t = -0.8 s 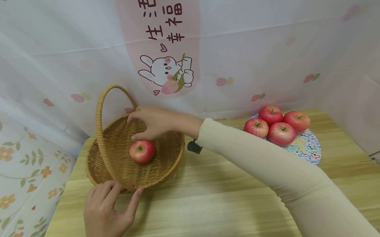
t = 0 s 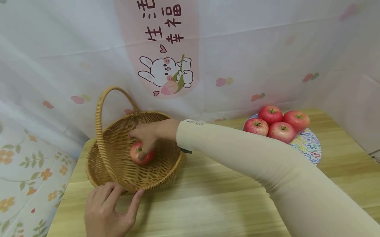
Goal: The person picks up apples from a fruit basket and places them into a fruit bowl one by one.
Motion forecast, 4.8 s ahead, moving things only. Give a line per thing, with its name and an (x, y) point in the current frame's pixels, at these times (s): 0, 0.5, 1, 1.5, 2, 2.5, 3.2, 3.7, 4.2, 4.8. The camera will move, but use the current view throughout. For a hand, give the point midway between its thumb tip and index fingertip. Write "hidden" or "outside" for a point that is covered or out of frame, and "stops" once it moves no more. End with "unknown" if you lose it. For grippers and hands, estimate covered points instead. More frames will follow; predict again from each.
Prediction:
red apple: (142, 153) (142, 153) (141, 153) (142, 153) (136, 152) (135, 141) (148, 130) (167, 124) (183, 123) (197, 123)
right hand: (134, 150) (137, 151) (136, 157) (140, 156) (136, 156) (134, 145) (145, 131) (165, 125) (181, 122) (198, 122)

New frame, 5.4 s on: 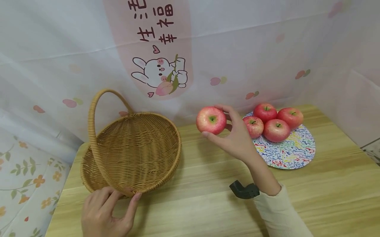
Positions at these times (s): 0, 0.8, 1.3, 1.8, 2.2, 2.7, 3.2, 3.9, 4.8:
red apple: (211, 121) (235, 125) (252, 127) (265, 133) (266, 138) (265, 141) (266, 143) stops
right hand: (212, 120) (237, 124) (254, 127) (266, 131) (267, 135) (267, 138) (268, 140) (269, 144) (269, 144)

